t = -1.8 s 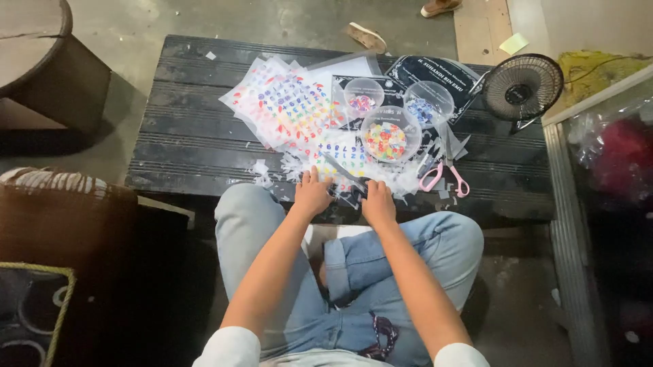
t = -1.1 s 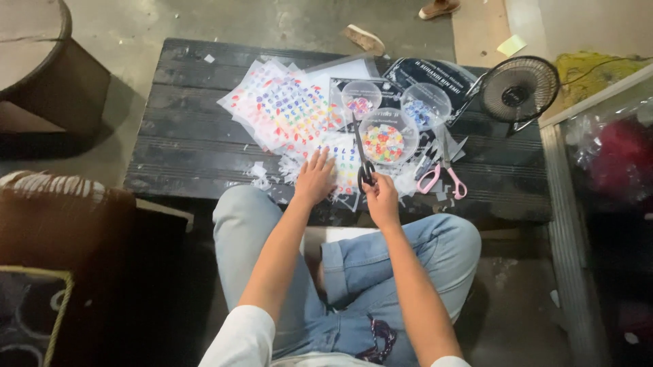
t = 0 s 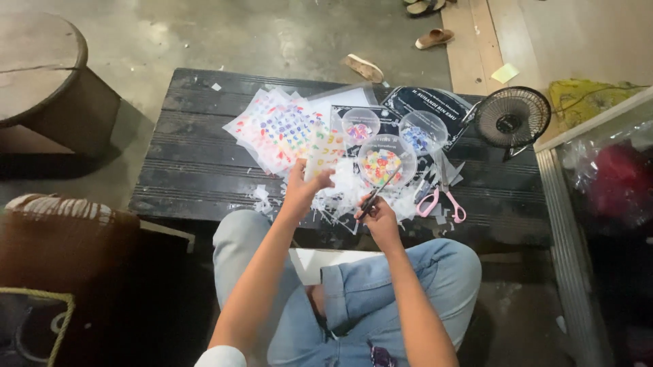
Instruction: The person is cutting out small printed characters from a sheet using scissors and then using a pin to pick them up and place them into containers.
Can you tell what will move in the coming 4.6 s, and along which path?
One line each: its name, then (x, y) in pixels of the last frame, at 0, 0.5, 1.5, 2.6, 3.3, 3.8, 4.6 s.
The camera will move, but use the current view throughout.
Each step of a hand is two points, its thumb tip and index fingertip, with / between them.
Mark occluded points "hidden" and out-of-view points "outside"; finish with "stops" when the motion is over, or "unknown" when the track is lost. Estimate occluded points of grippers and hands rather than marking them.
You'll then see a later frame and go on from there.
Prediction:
black-handled scissors: (377, 191) (365, 192) (350, 202) (354, 202) (357, 202) (357, 200) (367, 202)
translucent sheet of colorful letters: (324, 155) (309, 160) (328, 172) (329, 174) (330, 172) (334, 169) (327, 162)
left hand: (329, 170)/(316, 165) (310, 173)/(312, 170) (340, 190)/(328, 179) (347, 192)/(336, 183) (350, 195)/(338, 184) (346, 194)/(333, 181) (327, 185)/(315, 175)
right hand: (361, 212)/(363, 201) (344, 216)/(350, 212) (337, 218)/(340, 228) (346, 210)/(351, 228) (347, 209)/(353, 228) (348, 209)/(352, 227) (363, 217)/(364, 222)

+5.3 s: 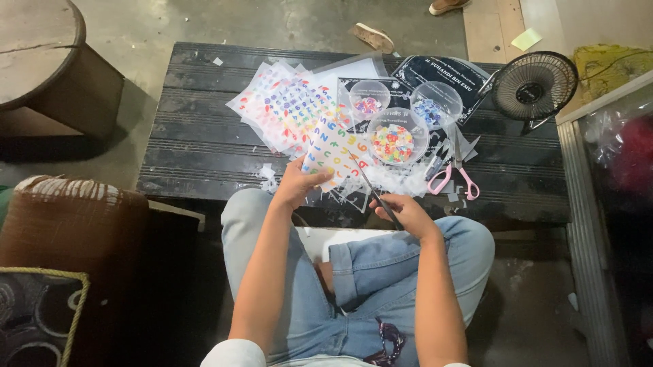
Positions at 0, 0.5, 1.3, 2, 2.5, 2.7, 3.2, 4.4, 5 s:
black-handled scissors: (372, 191) (372, 193) (363, 187) (361, 187) (363, 186) (365, 183) (365, 184) (385, 174) (390, 176)
translucent sheet of colorful letters: (336, 152) (333, 155) (327, 141) (324, 142) (326, 139) (336, 136) (344, 142) (325, 154) (325, 154)
left hand: (332, 180)/(325, 161) (324, 175)/(318, 156) (340, 168)/(323, 149) (340, 167)/(319, 148) (339, 168)/(320, 149) (340, 173)/(320, 153) (335, 173)/(325, 155) (358, 182)/(352, 167) (367, 193)/(367, 182)
right hand: (373, 207)/(373, 211) (375, 212)/(384, 221) (361, 205)/(372, 215) (360, 205)/(370, 217) (361, 204)/(371, 216) (363, 199)/(369, 211) (368, 199)/(373, 209) (358, 197)/(367, 186) (367, 193)/(374, 188)

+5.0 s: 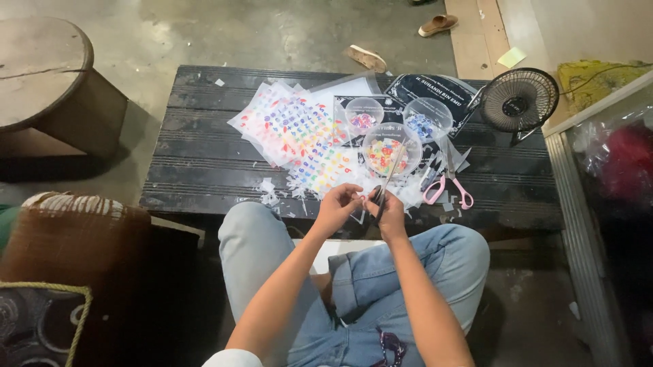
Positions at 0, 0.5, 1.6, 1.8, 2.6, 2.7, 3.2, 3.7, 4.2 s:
black-handled scissors: (385, 186) (384, 182) (363, 190) (352, 196) stops
small red letter cutout: (361, 197) (362, 200) (338, 185) (336, 176) stops
left hand: (362, 202)/(362, 191) (359, 202)/(362, 198) (334, 175)/(335, 175) (331, 173)/(331, 172) (341, 179)/(337, 173) (341, 179)/(336, 173) (339, 180)/(335, 172) stops
right hand: (363, 202)/(369, 197) (364, 202)/(369, 197) (351, 204)/(355, 204) (345, 211)/(348, 211) (346, 210)/(349, 219) (345, 209)/(349, 219) (345, 210)/(351, 223) stops

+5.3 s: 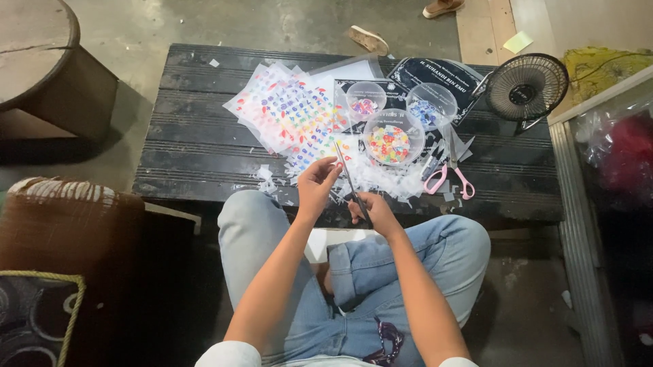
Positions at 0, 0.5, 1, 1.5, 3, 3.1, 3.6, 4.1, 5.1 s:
left hand: (340, 170)/(335, 160) (342, 171)/(337, 161) (336, 169)/(335, 160) (333, 167)/(332, 162) (331, 163)/(325, 157) (333, 165)/(327, 158) (329, 162)/(323, 154) (332, 165)/(336, 169) (339, 169)/(341, 173)

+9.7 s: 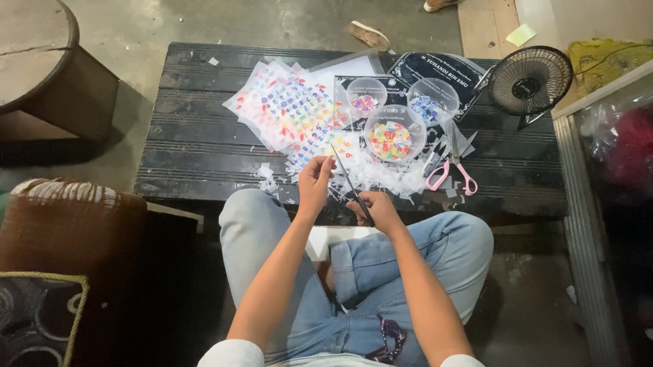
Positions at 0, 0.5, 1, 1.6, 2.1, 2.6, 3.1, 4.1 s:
black-handled scissors: (351, 183) (353, 182) (352, 184) (352, 183) (354, 179) (359, 178) (365, 176) (358, 170)
small red letter cutout: (332, 158) (332, 158) (340, 162) (340, 162) (336, 160) (335, 160) (333, 160) (359, 185)
left hand: (330, 159)/(335, 163) (328, 159)/(333, 163) (338, 164)/(340, 167) (339, 164)/(341, 168) (333, 162)/(337, 164) (334, 161)/(338, 164) (330, 160)/(336, 163) (354, 187)/(356, 188)
right hand: (348, 204)/(359, 214) (348, 200)/(359, 212) (346, 202)/(354, 213) (345, 202)/(355, 214) (347, 198)/(357, 211) (360, 196)/(369, 209) (367, 198)/(379, 199) (364, 187)/(361, 185)

